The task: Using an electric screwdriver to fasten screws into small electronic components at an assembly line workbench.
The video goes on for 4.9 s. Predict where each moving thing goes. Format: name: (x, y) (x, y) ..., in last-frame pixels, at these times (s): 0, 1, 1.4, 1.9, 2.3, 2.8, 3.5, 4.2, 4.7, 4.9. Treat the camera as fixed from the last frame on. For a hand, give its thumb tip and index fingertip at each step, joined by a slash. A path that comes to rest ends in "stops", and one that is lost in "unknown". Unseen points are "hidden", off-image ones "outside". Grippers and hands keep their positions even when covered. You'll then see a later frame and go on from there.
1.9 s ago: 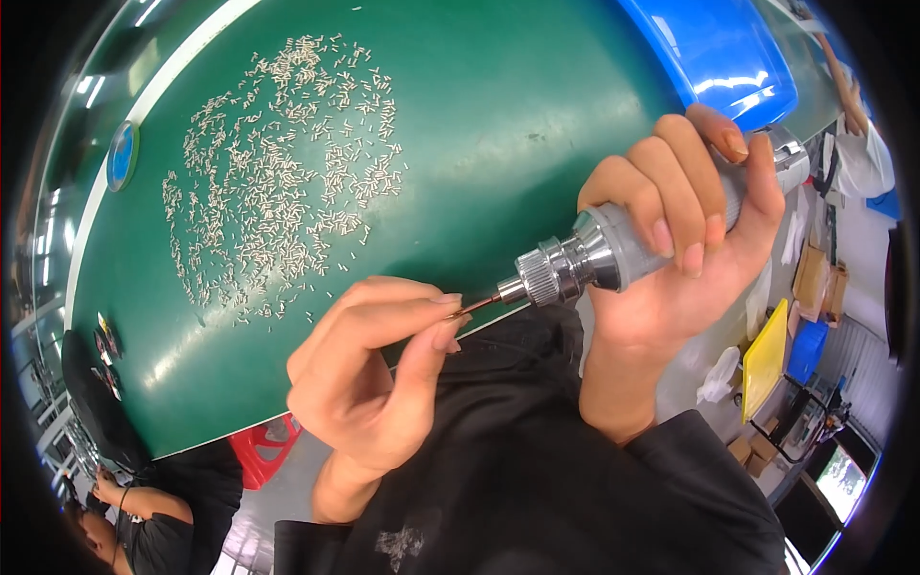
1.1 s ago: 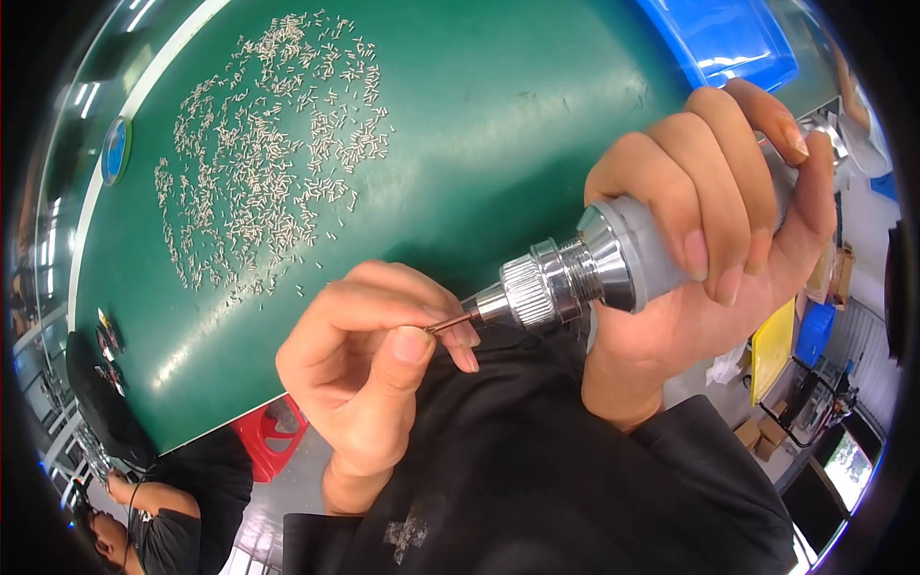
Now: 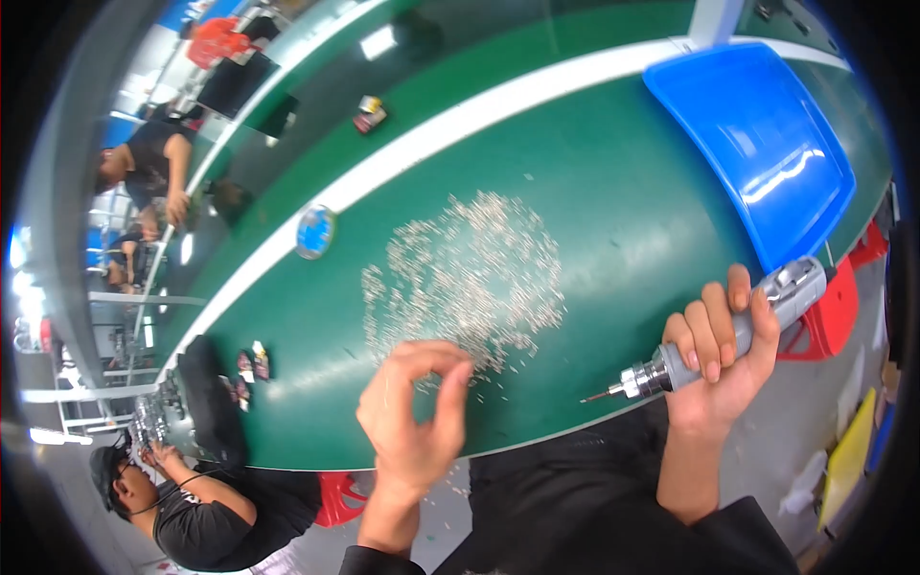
gray electric screwdriver: (723, 338) (727, 319) (722, 366) (716, 376) (710, 382) (711, 366) (781, 313) (737, 306) (739, 310) (753, 290)
small black and red electronic component: (369, 115) (517, 145) (659, 320) (662, 330) (665, 333) (662, 337) (645, 349) (647, 350) (655, 337) (581, 347)
tiny silver screw: (584, 401) (595, 435) (598, 446) (601, 454) (600, 455) (634, 410) (675, 342) hidden hidden hidden
left hand: (463, 362)/(448, 358) (452, 184)/(504, 140) (607, 350)/(642, 321) (620, 343)/(649, 311) (624, 340)/(648, 321) (619, 363)/(647, 330) (597, 373)/(633, 334) (595, 377)/(630, 340) (613, 362)/(636, 332) (604, 385)/(624, 348)
right hand: (767, 285)/(748, 304) (725, 289)/(706, 307) (737, 335)/(716, 355) (726, 348)/(707, 368) (699, 364)/(681, 379) (683, 365)/(671, 379) (814, 276)/(788, 288) (789, 314)/(745, 282) (779, 339)/(739, 312) (784, 291)/(760, 293)

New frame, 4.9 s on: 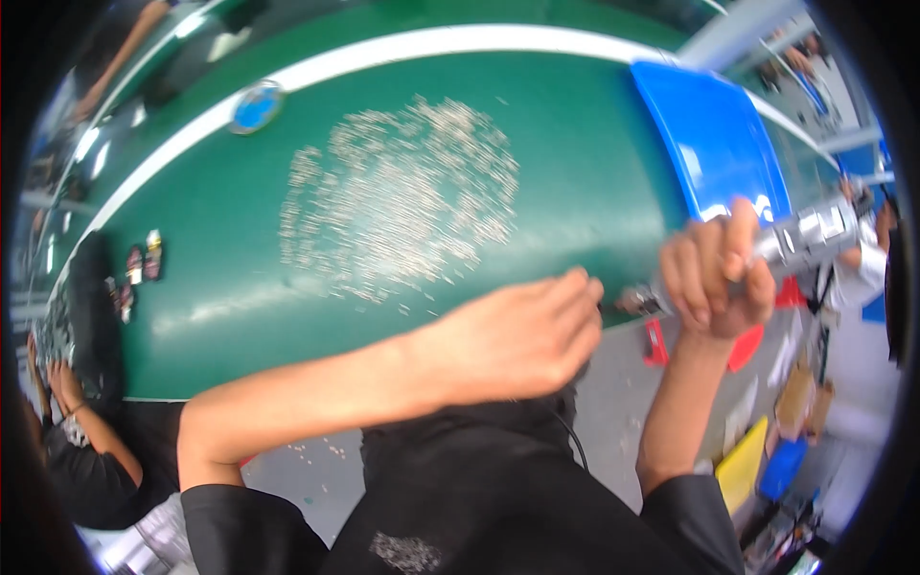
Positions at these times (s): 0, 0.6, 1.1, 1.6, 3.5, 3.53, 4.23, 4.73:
gray electric screwdriver: (740, 262) (687, 263) (686, 268) (691, 277) (649, 317) (652, 314) (676, 268) (655, 265)
small black and red electronic component: (547, 295) (294, 272) (168, 262) stops
tiny silver screw: hidden hidden hidden hidden (492, 358) (492, 354) (598, 311) hidden
left hand: (555, 342)/(584, 307) (222, 240)/(215, 197) (298, 149)/(302, 137) (278, 192)/(273, 183) (506, 356)/(482, 298) (498, 352)/(465, 277) (502, 32)/(512, 22) (626, 11)/(641, 7)
right hand: (769, 266)/(745, 266) (723, 226)/(709, 237) (725, 233)/(709, 244) (726, 242)/(712, 252) (742, 258)/(720, 272) (742, 256)/(720, 270) (664, 255)/(658, 258) (654, 256)/(644, 256)

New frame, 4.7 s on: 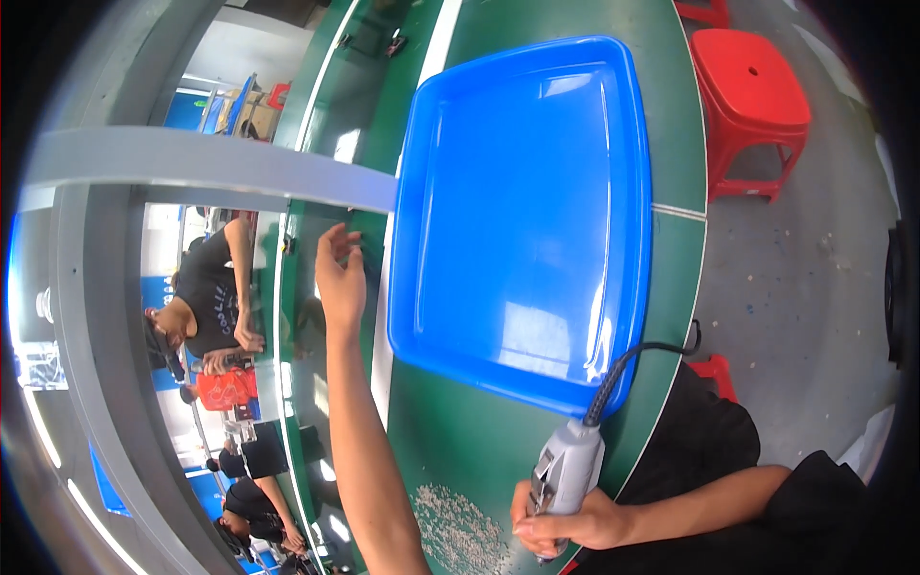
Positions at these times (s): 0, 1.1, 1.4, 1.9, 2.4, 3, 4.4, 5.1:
gray electric screwdriver: (563, 482) (573, 487) (576, 521) (590, 556) (592, 551) (575, 574) outside (584, 493)
small black and red electronic component: hidden (396, 401) (515, 536) (556, 542) (560, 546) (564, 549) (558, 547) outside
left hand: (352, 250)/(345, 226) (396, 423)/(386, 383) (508, 532)/(492, 507) (564, 546)/(548, 527) (557, 548)/(545, 538) (561, 553)/(554, 540) (574, 557)/(564, 542) outside
right hand: (521, 528)/(521, 529) (553, 509)/(556, 510) (566, 510)/(571, 518) (583, 549)/(585, 553) (580, 546)/(580, 552) outside outside (554, 472)/(568, 484)

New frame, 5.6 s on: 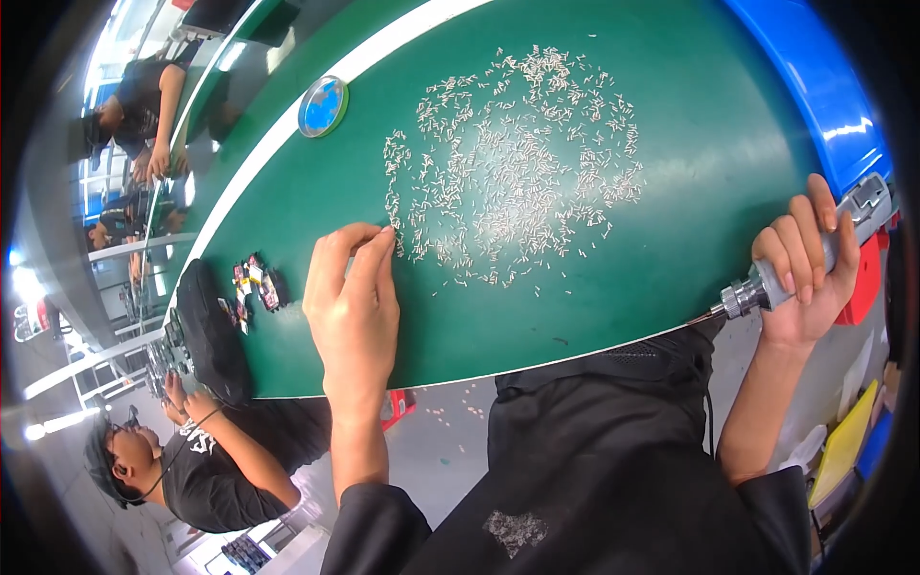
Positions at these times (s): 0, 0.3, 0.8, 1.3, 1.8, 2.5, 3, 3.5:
gray electric screwdriver: (808, 256) (800, 248) (808, 258) (808, 259) (808, 261) (817, 273) stops
tiny silver screw: hidden hidden hidden hidden (392, 227) (384, 251) stops
left hand: (387, 249)/(385, 237) (373, 238)/(372, 229) (373, 248)/(374, 232) (375, 251)/(380, 232) (376, 250)/(385, 232) (374, 265)/(376, 249) stops
right hand: (845, 206)/(832, 227) (836, 199)/(823, 218) (848, 209)/(837, 228) (849, 209)/(838, 228) (851, 212)/(838, 232) (864, 223)/(852, 244) stops

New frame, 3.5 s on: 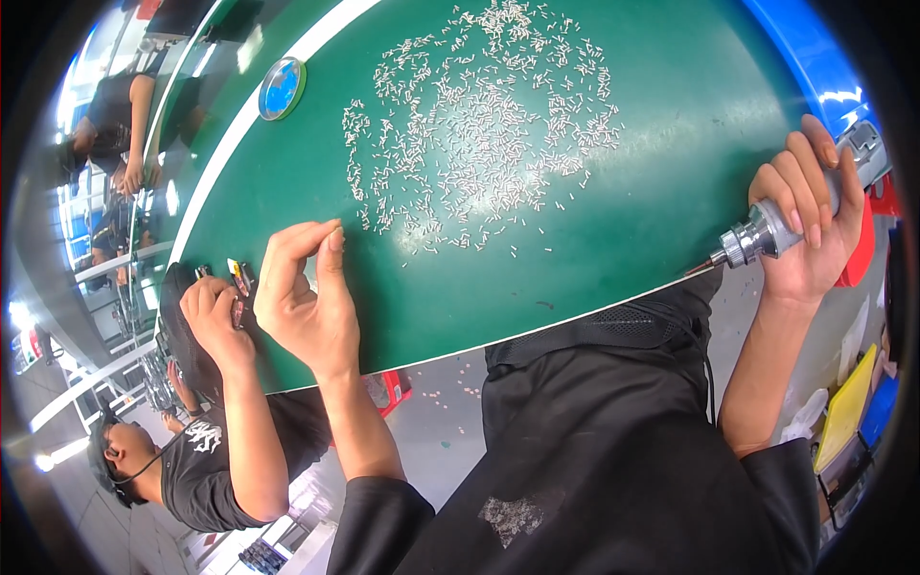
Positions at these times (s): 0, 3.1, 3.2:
gray electric screwdriver: (801, 206) (785, 193) (787, 194)
left hand: (334, 234)/(331, 223) (306, 229)/(304, 220) (305, 229)/(305, 220)
right hand: (845, 151)/(835, 168) (831, 135)/(822, 152) (831, 135)/(822, 152)

